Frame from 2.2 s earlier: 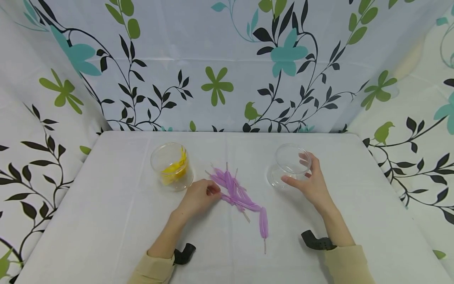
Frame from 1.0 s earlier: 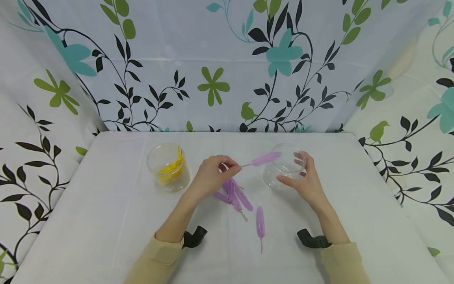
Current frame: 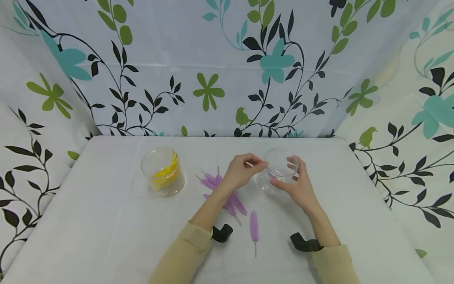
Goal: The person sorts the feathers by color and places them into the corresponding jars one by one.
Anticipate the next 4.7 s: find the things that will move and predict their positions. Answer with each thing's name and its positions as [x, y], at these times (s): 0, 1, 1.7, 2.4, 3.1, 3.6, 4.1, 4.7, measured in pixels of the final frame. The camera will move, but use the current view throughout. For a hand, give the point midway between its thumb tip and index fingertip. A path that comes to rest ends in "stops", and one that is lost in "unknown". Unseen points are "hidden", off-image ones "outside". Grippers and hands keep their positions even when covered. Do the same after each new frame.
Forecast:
purple feather: hidden [214, 182] [215, 181] [227, 177] [251, 163] [270, 162] [276, 167] [274, 174]
left hand: [260, 164] [200, 168] [203, 170] [212, 165] [233, 152] [253, 150] [260, 156] [252, 158]

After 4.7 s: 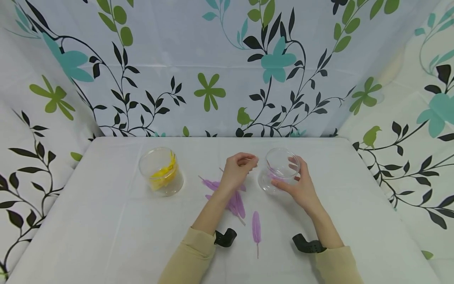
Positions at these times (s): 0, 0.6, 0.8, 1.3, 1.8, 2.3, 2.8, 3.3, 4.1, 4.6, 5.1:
purple feather: [211, 186] [211, 186] [211, 186] [211, 186] [212, 187] [214, 183] [218, 181] [232, 169] [272, 162] [280, 163] [280, 167]
left hand: [253, 159] [223, 162] [212, 164] [201, 170] [198, 177] [202, 181] [205, 180] [220, 173] [255, 163] [263, 163] [266, 164]

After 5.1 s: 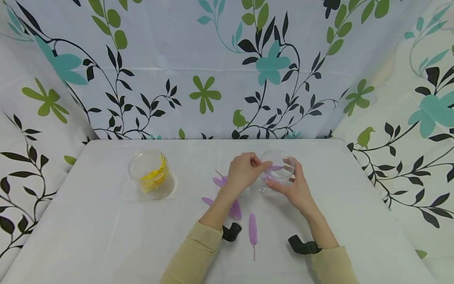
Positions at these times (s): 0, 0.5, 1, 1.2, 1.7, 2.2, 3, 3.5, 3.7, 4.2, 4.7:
purple feather: [275, 168] [272, 177] [272, 177] [272, 177] hidden hidden hidden hidden hidden hidden hidden
purple feather: [232, 184] [232, 184] [232, 184] [232, 184] [232, 184] [233, 178] [237, 170] [243, 157] [249, 155] [264, 159] [274, 170]
left hand: [262, 166] [252, 166] [228, 167] [221, 166] [216, 169] [217, 175] [218, 173] [225, 163] [230, 160] [245, 160] [257, 163]

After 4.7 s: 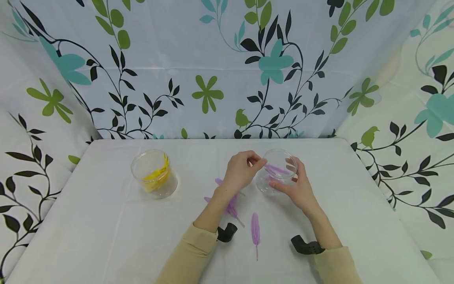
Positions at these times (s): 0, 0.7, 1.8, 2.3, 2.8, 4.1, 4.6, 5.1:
purple feather: [277, 170] [275, 175] [273, 178] hidden hidden hidden hidden hidden
purple feather: [230, 194] [230, 194] [230, 194] [230, 194] [230, 194] [233, 189] [233, 182] [240, 173]
purple feather: hidden hidden hidden hidden hidden hidden [233, 192] [240, 184]
left hand: [260, 162] [266, 166] [231, 171] [226, 178] [225, 190] [227, 191] [228, 185] [235, 175]

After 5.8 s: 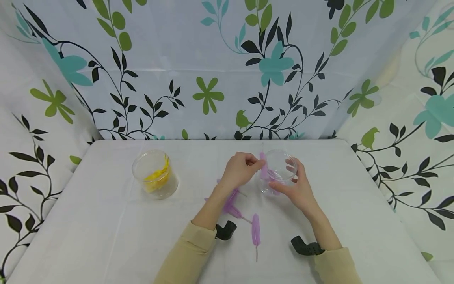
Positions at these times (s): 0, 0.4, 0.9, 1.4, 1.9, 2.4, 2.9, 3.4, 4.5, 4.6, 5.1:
purple feather: [264, 165] [273, 165] [274, 167] [275, 160] [273, 177] hidden hidden hidden hidden hidden hidden
purple feather: hidden [227, 185] [227, 185] [227, 185] [227, 185] [227, 185] [227, 185] [230, 187] [237, 164] [239, 162] [254, 157]
left hand: [258, 165] [267, 166] [269, 168] [270, 168] [257, 163] [226, 171] [217, 179] [217, 182] [222, 165] [223, 163] [239, 158]

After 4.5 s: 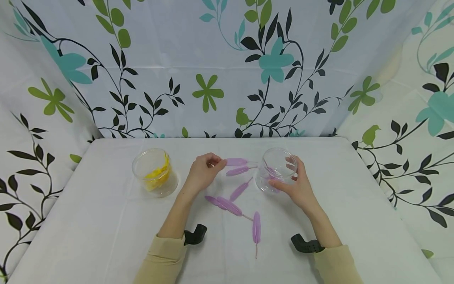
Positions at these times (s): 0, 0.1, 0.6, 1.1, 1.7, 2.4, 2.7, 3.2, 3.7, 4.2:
purple feather: [237, 162] [239, 160] [254, 155] [272, 160] [273, 170] stops
left hand: [221, 163] [222, 161] [238, 156] [256, 161] [262, 163] [238, 170] [227, 180] [218, 194] [216, 198] [217, 193]

